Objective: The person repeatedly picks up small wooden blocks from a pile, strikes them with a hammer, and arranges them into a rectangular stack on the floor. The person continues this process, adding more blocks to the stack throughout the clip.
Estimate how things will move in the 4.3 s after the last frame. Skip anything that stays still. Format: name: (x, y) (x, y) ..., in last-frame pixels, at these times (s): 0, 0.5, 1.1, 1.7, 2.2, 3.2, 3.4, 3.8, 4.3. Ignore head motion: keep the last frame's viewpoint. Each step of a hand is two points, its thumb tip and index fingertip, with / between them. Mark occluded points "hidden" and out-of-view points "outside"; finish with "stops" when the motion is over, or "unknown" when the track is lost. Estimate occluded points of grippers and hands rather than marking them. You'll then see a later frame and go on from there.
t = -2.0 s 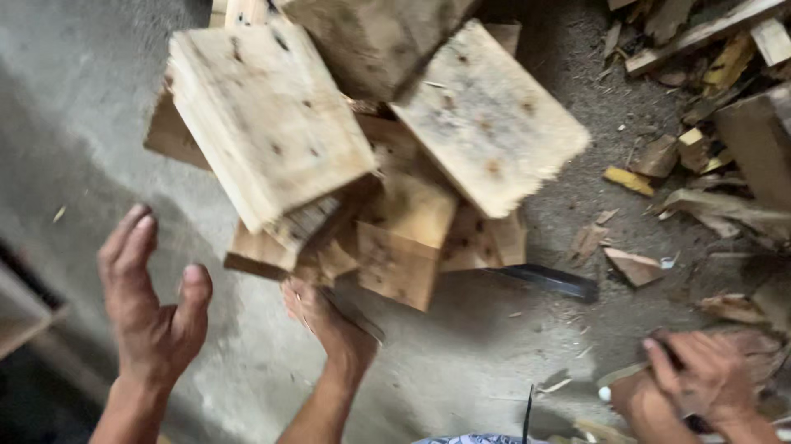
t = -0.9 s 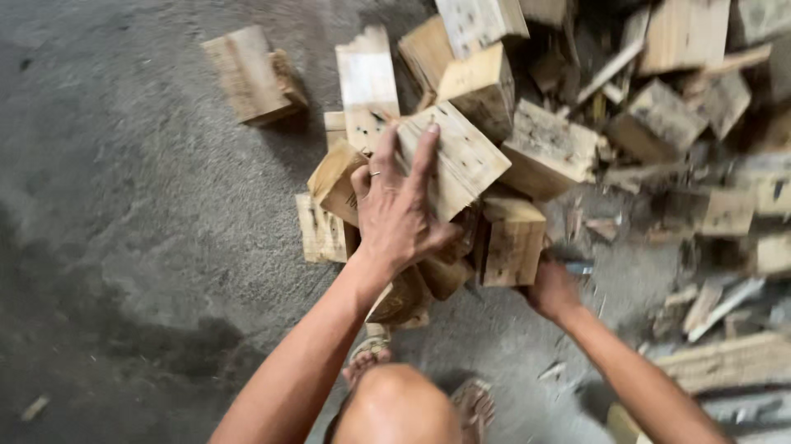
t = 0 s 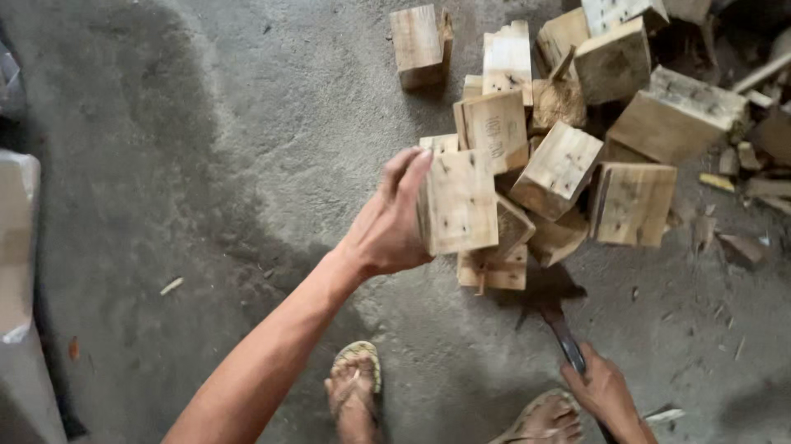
claw hammer with dark handle: (562, 333) (544, 373) (512, 402) outside outside (661, 430) (660, 430) (578, 423) (529, 413)
pale wooden block with nails: (459, 201) (490, 184) (561, 360) (563, 315) (571, 338) (571, 333) (569, 329) (559, 331) (417, 288)
left hand: (441, 237)/(425, 159) (435, 166)/(508, 185) (537, 393)/(553, 303) (531, 349)/(549, 279) (533, 350)/(559, 308) (529, 338)/(557, 298) (520, 332)/(554, 296) (513, 344)/(544, 301) (392, 299)/(411, 230)
right hand: (568, 368)/(580, 360) (556, 401)/(555, 391) (503, 420)/(529, 409) outside outside (649, 442)/(637, 431) (614, 411)/(622, 411) (569, 434)/(561, 443) (522, 421)/(516, 432)

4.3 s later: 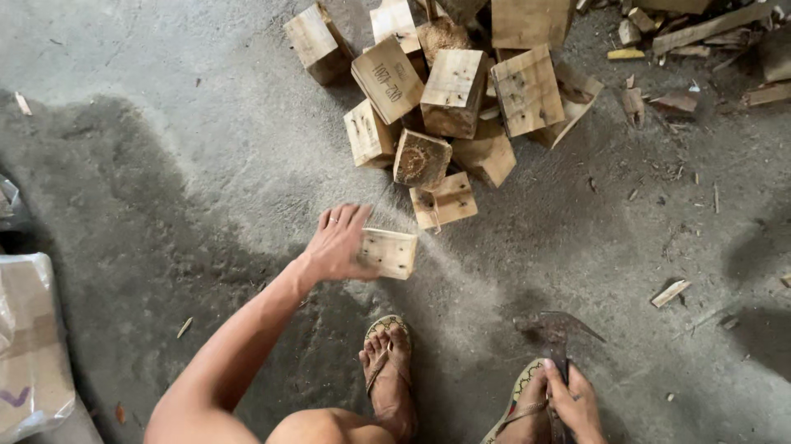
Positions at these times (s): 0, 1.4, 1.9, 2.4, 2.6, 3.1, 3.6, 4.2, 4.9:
claw hammer with dark handle: (560, 355) (554, 357) (555, 368) outside (605, 304) (590, 297) (749, 403) (625, 294) (571, 360)
tan wooden block with dark nail stains: (421, 160) (555, 209) (541, 247) (548, 249) (546, 245) (545, 242) (543, 251) (547, 245) (441, 276)
left hand: (371, 272)/(367, 203) (514, 195)/(555, 250) (519, 282)/(487, 236) (528, 285)/(525, 223) (529, 282)/(526, 220) (519, 272)/(527, 220) (513, 284)/(523, 222) (516, 284)/(526, 220) (412, 287)/(432, 247)
right hand: (549, 362)/(550, 375) (542, 361)/(542, 377) (545, 369)/(544, 384) (698, 379)/(682, 372) (581, 303)/(600, 304) (572, 301)/(585, 317) (611, 325)/(609, 320) (599, 300)/(617, 314) (557, 367)/(559, 375)

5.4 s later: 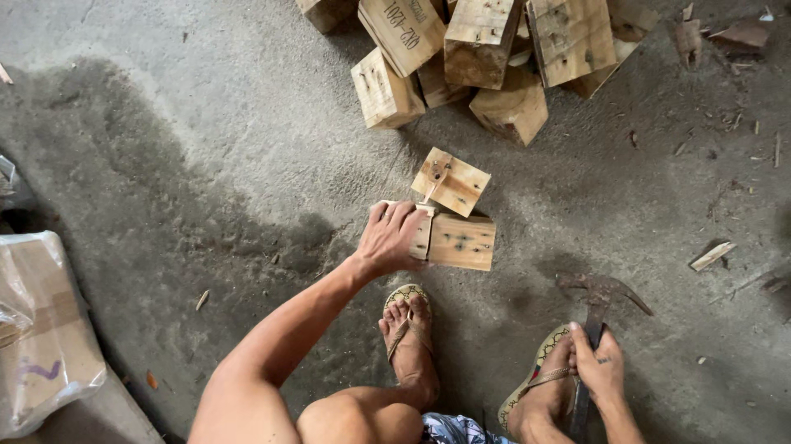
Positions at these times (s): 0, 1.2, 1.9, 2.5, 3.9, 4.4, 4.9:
pale wooden block with nails: (408, 231) (559, 205) (560, 203) (562, 205) (735, 346) stops
tan wooden block with dark nail stains: (462, 242) (613, 232) (613, 226) (618, 229) (757, 416) stops
wooden block with brown stripe: (450, 181) (450, 181) (450, 181) (450, 181) (450, 181) (499, 211) (549, 208)
small brown wood splinter: (438, 176) (438, 176) (438, 176) (438, 176) (438, 176) (493, 206) (518, 205)
left hand: (427, 263)/(422, 205) (561, 239)/(614, 176) (564, 243)/(618, 174) (523, 230)/(566, 173) (430, 213)/(423, 135) (485, 239)/(488, 177) (519, 171)/(526, 208)
right hand: (573, 327)/(575, 336) (601, 257)/(634, 204) (604, 247)/(633, 196) (590, 252)/(633, 202) (569, 349)/(591, 341) (572, 343)/(578, 339) (563, 339)/(567, 341)

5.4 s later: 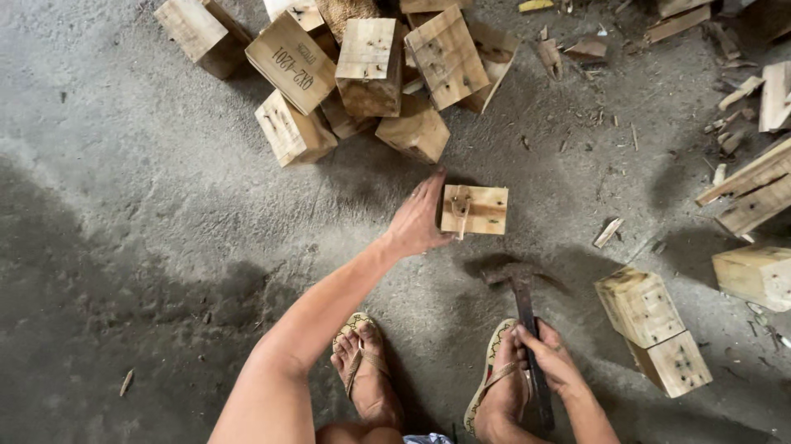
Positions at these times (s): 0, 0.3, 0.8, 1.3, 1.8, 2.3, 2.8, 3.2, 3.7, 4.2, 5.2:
claw hammer with dark handle: (526, 314) (547, 308) (540, 273) (536, 272) (544, 264) (562, 290) (597, 303) (542, 292) (508, 297) (514, 276) (504, 259)
wooden block with brown stripe: (473, 211) (475, 213) (477, 216) (478, 215) (480, 212) (474, 217) (445, 222) (444, 226) (441, 225) (438, 226) (444, 215)
small brown wood splinter: (461, 211) (463, 213) (465, 217) (467, 216) (468, 213) (474, 220) (463, 226) (463, 228) (460, 217) (459, 218) (471, 210)
left hand: (456, 237)/(439, 170) (453, 243)/(442, 181) (459, 248)/(442, 191) (462, 248)/(441, 188) (461, 247)/(443, 186) (458, 250)/(456, 189) (442, 248)/(440, 188) (444, 248)/(437, 188) (441, 256)/(432, 191) (438, 251)/(434, 188) (427, 204)/(426, 174)
right hand: (520, 327)/(516, 332) (541, 322)/(542, 326) (526, 283)/(543, 281) (525, 287)/(544, 280) (531, 279)/(551, 277) (534, 296)/(548, 286) (547, 299)/(552, 294) (515, 304)/(520, 323) (499, 314)/(510, 310) (503, 288)/(521, 280) (494, 274)/(509, 269)

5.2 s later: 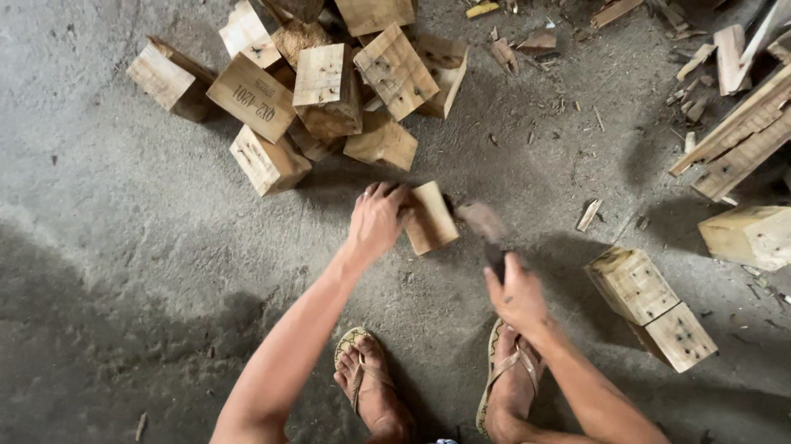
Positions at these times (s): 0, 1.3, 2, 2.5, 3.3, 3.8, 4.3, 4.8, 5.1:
claw hammer with dark handle: (494, 253) (509, 259) (516, 266) (485, 262) (565, 248) (551, 273) (507, 235) (513, 232) (502, 232)
wooden block with brown stripe: (428, 218) (420, 227) (410, 234) (414, 232) (392, 237) (435, 224) (442, 219) stops
small brown wood splinter: (451, 210) (446, 220) (446, 220) (467, 204) stops
left hand: (411, 210)/(405, 181) (413, 267)/(407, 196) (404, 237)/(395, 203) (411, 258)/(401, 201) (393, 262)/(359, 221) (427, 246)/(397, 197) (433, 239)/(400, 189) (437, 243)/(403, 188) (435, 246)/(401, 194)
right hand: (487, 269)/(501, 262) (497, 277)/(514, 280) (500, 282)/(516, 281) (487, 280)/(494, 273) (540, 261)/(559, 263) (523, 289)/(539, 271) (492, 252)/(507, 246) (498, 254)/(517, 251) (493, 260)/(516, 263)

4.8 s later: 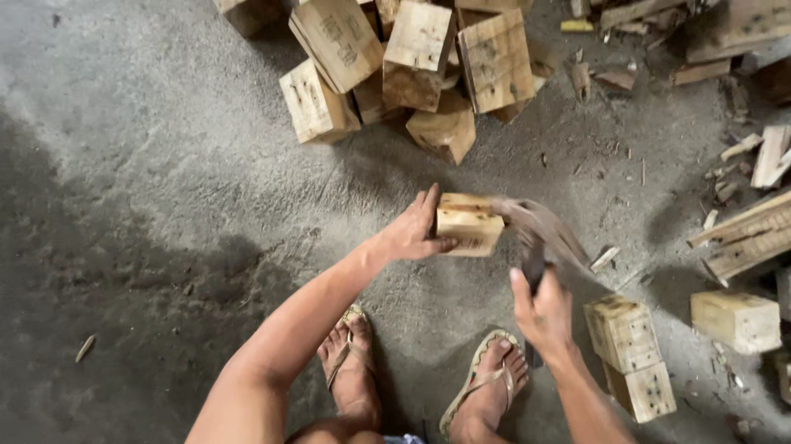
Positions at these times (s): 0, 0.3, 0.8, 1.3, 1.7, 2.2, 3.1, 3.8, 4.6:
claw hammer with dark handle: (535, 257) (522, 253) (539, 274) (671, 333) (610, 341) (622, 341) (566, 277) (579, 360) (575, 251)
wooden block with brown stripe: (468, 224) (466, 225) (469, 229) (470, 229) (464, 224) (466, 222) (454, 217) stops
left hand: (454, 245)/(434, 180) (451, 247)/(432, 185) (452, 255)/(436, 189) (446, 253)/(442, 198) (442, 247)/(436, 197) (443, 241)/(438, 194) (432, 244)/(423, 197) (436, 245)/(430, 196) (430, 240)/(429, 192)
right hand: (515, 273)/(531, 275) (506, 277)/(525, 286) (515, 291)/(530, 307) (602, 330)/(589, 343) (526, 311)/(533, 312) (560, 325)/(558, 324) (534, 291)/(556, 283) (541, 310)/(549, 303) (555, 276)/(566, 268)

